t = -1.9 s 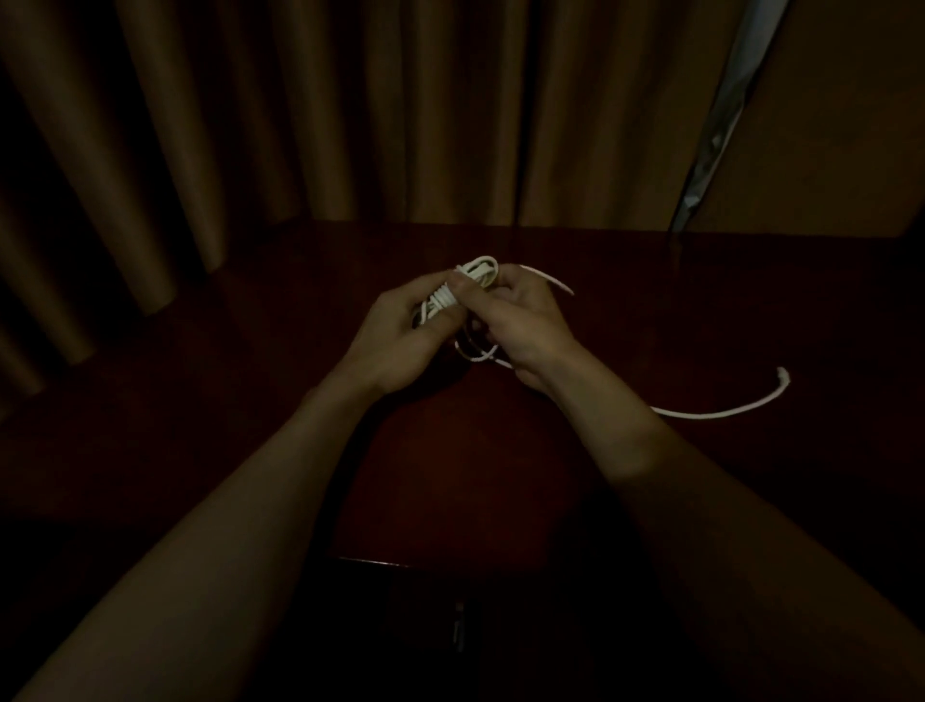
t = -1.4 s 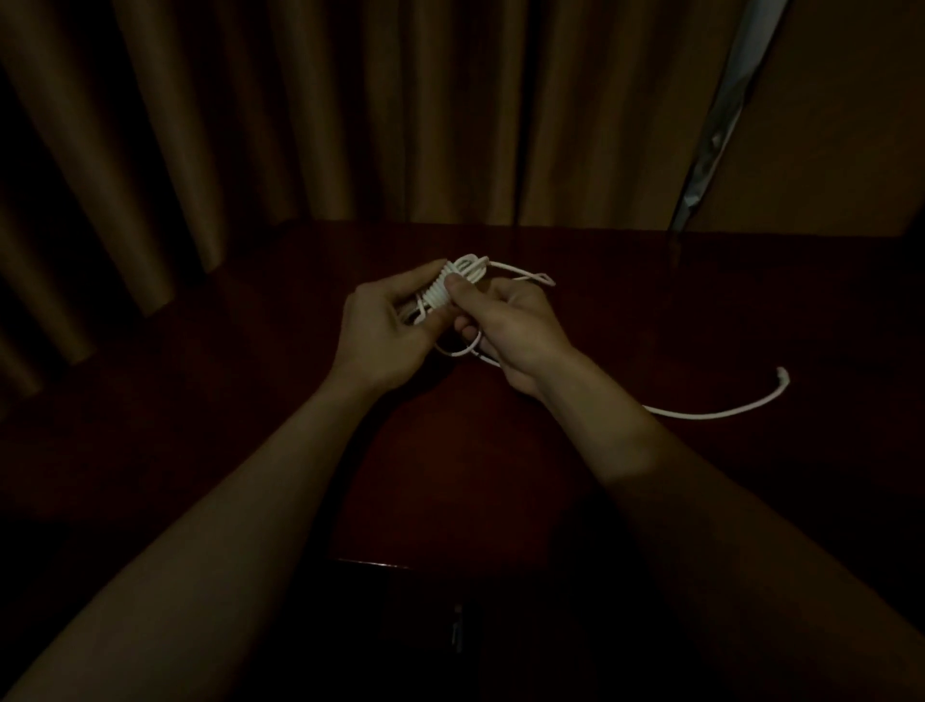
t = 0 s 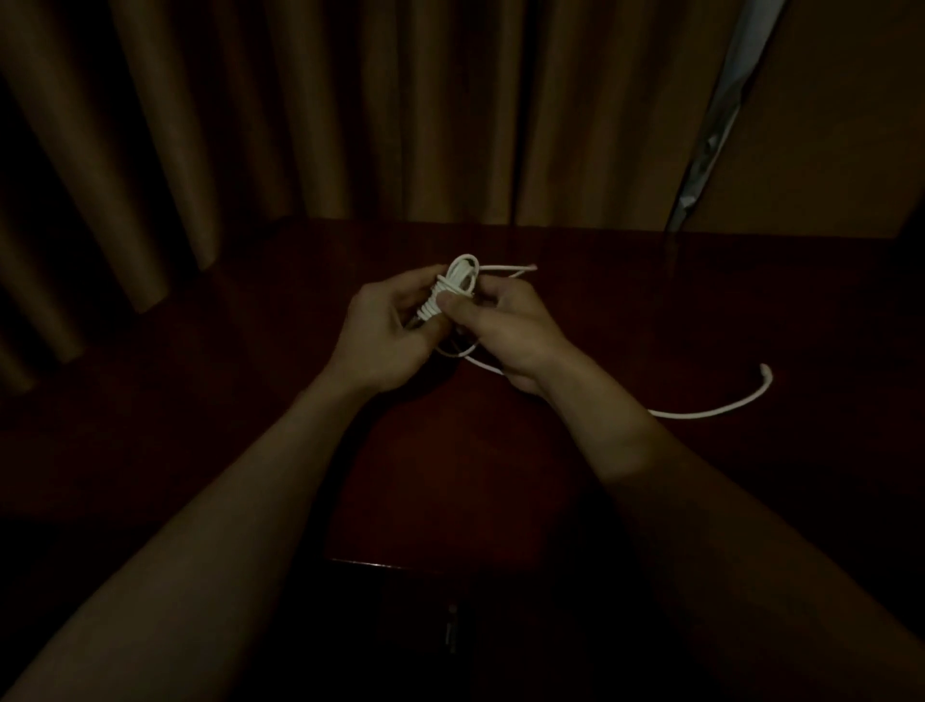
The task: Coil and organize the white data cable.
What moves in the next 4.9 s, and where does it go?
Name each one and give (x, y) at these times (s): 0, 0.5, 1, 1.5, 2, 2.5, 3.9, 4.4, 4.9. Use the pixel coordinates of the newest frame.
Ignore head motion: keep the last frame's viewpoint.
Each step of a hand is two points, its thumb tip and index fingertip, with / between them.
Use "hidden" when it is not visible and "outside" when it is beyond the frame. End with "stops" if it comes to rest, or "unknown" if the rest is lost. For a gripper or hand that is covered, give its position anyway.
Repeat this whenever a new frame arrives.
left hand: (447, 316)/(455, 265) (450, 313)/(428, 272) (444, 304)/(439, 270) (464, 323)/(452, 260) (454, 314)/(449, 265) (460, 330)/(463, 287) (453, 317)/(437, 294) (450, 293)/(465, 269) (453, 304)/(455, 275)
right hand: (441, 299)/(436, 290) (427, 291)/(458, 317) (453, 286)/(450, 306) (441, 299)/(446, 299) (443, 297)/(444, 294) (441, 300)/(440, 294) (437, 289)/(443, 298) (445, 273)/(445, 297) (439, 283)/(454, 310)

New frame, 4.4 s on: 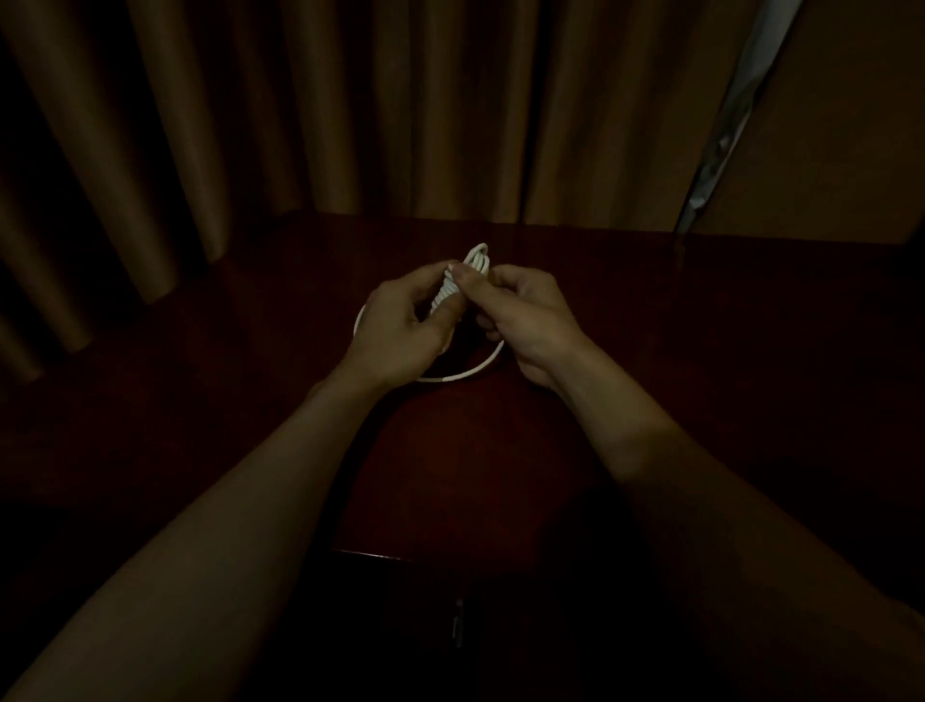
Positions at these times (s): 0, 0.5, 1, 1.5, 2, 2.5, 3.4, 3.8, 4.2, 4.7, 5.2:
left hand: (461, 289)/(477, 265) (464, 301)/(466, 271) (460, 304)/(434, 277) (458, 300)/(467, 290) (466, 311)/(450, 275) (464, 305)/(469, 284) (460, 294)/(435, 262) (454, 292)/(469, 283) (466, 309)/(441, 277) (467, 308)/(476, 281) (470, 325)/(460, 267)
right hand: (456, 269)/(456, 293) (451, 279)/(465, 306) (453, 280)/(446, 297) (455, 277)/(450, 299) (438, 287)/(438, 290) (444, 275)/(448, 302) (442, 275)/(443, 300) (464, 275)/(453, 302) (439, 287)/(438, 295) (457, 286)/(451, 294) (447, 291)/(443, 300)

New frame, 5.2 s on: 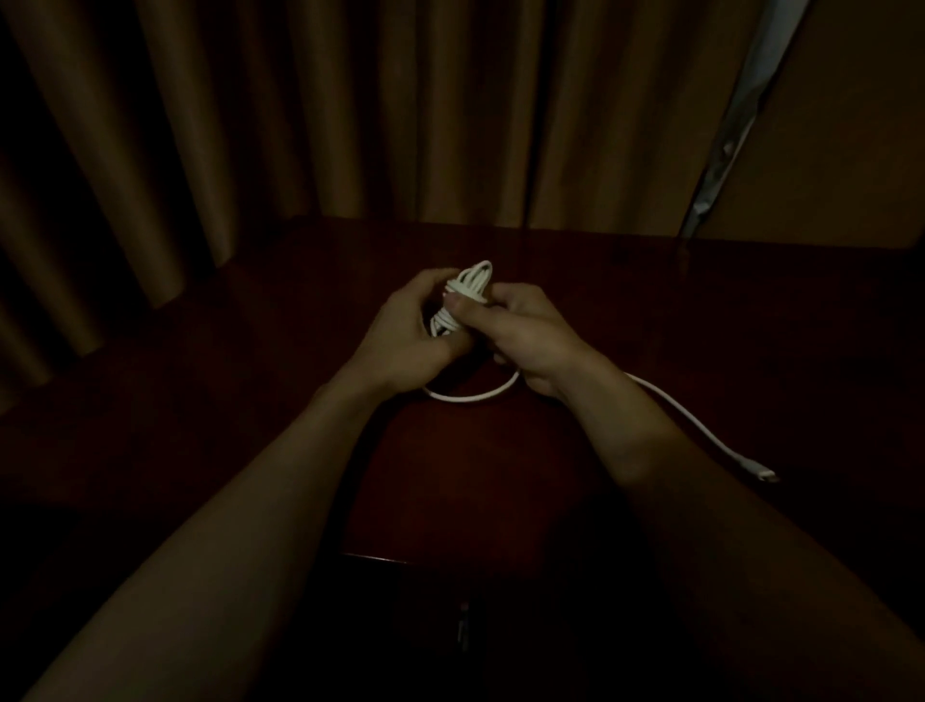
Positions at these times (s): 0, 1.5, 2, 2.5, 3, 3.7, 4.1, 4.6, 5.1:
white data cable: (457, 295) (445, 294) (447, 291) (455, 284) (453, 283) (448, 278) (444, 278) (451, 275) (459, 288)
left hand: (476, 329)/(466, 272) (471, 330)/(428, 294) (473, 316)/(458, 282) (475, 304)/(444, 293) (458, 305)/(468, 277) (467, 286)/(469, 293) (452, 285)/(451, 295) (459, 293)/(458, 294) (460, 297)/(466, 268)
right hand: (453, 296)/(449, 304) (445, 294)/(449, 312) (443, 300)/(451, 299) (450, 297)/(463, 283) (444, 300)/(453, 285) (466, 285)/(467, 298) (454, 284)/(460, 298) (458, 276)/(459, 308) (460, 283)/(464, 316)

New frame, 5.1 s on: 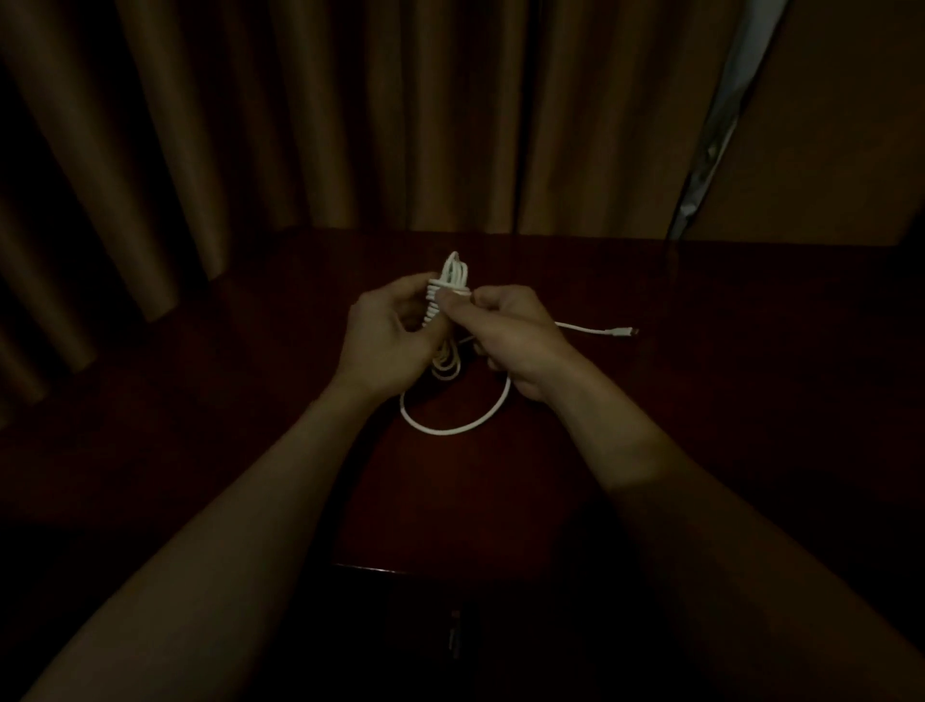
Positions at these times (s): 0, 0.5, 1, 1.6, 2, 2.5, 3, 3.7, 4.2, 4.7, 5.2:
left hand: (447, 305)/(452, 277) (451, 304)/(439, 263) (451, 306)/(449, 285) (459, 312)/(464, 284) (453, 315)/(441, 283) (447, 316)/(466, 301) (457, 321)/(439, 294) (449, 330)/(420, 305) (453, 317)/(450, 289) (460, 331)/(460, 295) (453, 317)/(447, 292)
right hand: (446, 291)/(452, 323) (433, 297)/(462, 331) (451, 296)/(438, 313) (448, 302)/(436, 309) (436, 299)/(433, 314) (446, 302)/(448, 307) (437, 302)/(445, 315) (433, 298)/(441, 315) (444, 303)/(439, 319) (442, 300)/(435, 322) (438, 299)/(449, 325)

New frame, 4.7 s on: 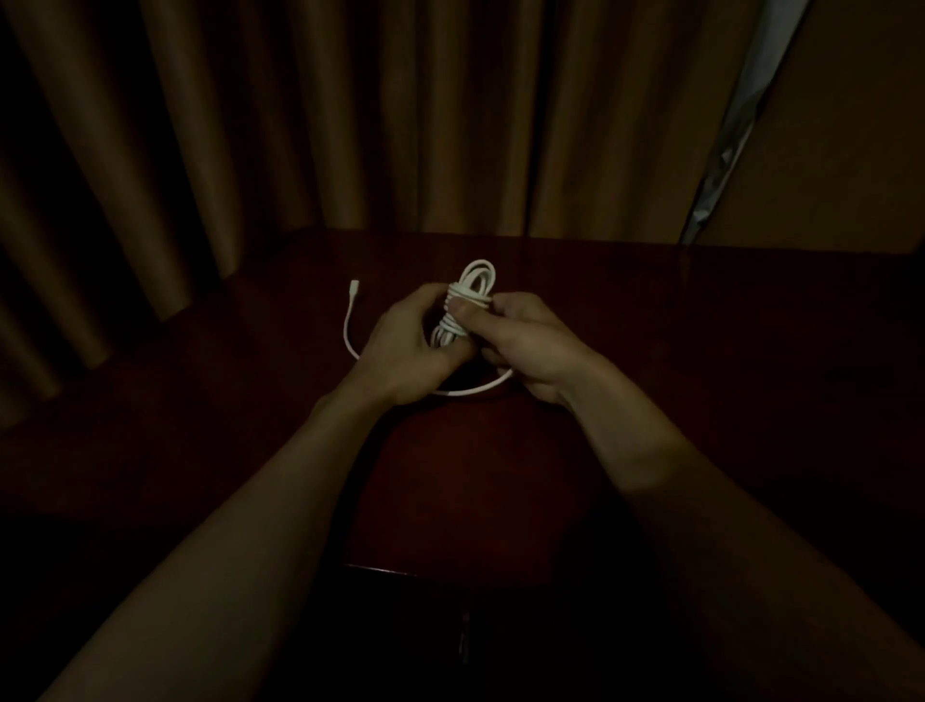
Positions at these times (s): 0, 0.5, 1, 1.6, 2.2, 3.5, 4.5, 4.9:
left hand: (473, 334)/(473, 297) (466, 319)/(460, 294) (464, 325)/(471, 288) (468, 322)/(455, 283) (465, 323)/(460, 291) (479, 333)/(478, 302) (466, 308)/(461, 284) (474, 336)/(465, 296)
right hand: (455, 303)/(447, 324) (451, 301)/(462, 327) (463, 304)/(460, 319) (444, 308)/(461, 322) (452, 303)/(464, 305) (454, 315)/(460, 324) (454, 290)/(459, 316) (457, 305)/(450, 316)

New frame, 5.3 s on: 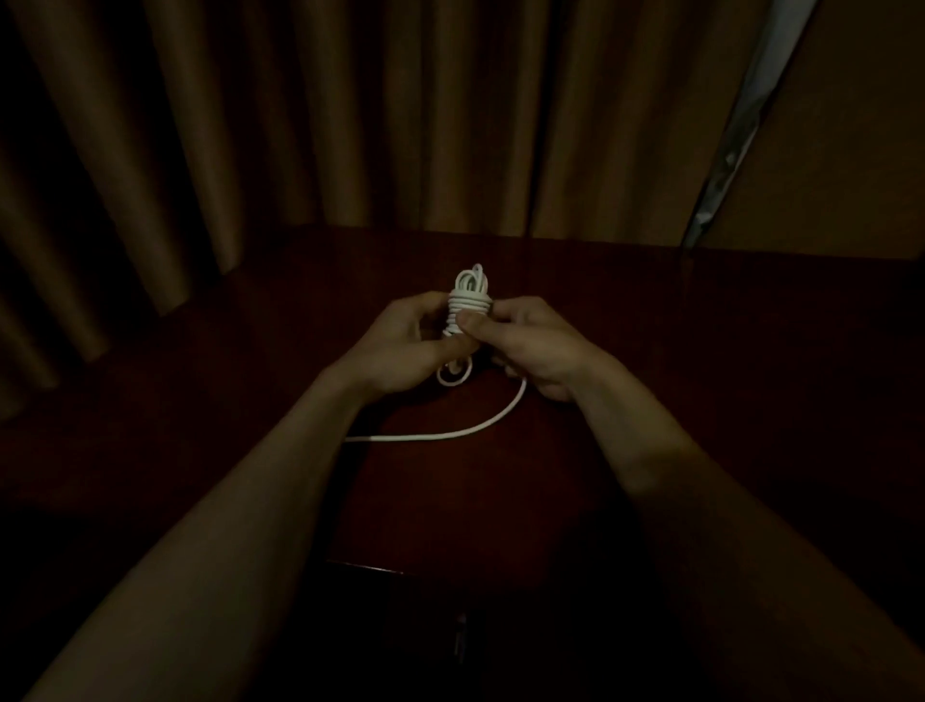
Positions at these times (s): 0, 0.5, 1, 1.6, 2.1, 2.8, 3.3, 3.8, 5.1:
white data cable: (467, 308) (459, 302) (466, 299) (464, 296) (468, 296) (471, 292) (465, 297) (451, 302) (432, 297)
left hand: (469, 341)/(479, 309) (471, 334)/(458, 298) (467, 338)/(459, 300) (462, 325)/(464, 293) (468, 331)/(481, 292) (453, 302)/(460, 282) (455, 328)/(442, 298) (458, 338)/(470, 315) (426, 269)/(391, 284)
right hand: (457, 314)/(450, 327) (449, 308)/(444, 312) (447, 307)/(448, 323) (458, 309)/(467, 326) (458, 306)/(449, 315) (463, 295)/(477, 320) (456, 310)/(453, 326) (444, 305)/(441, 336) (470, 299)/(461, 285)

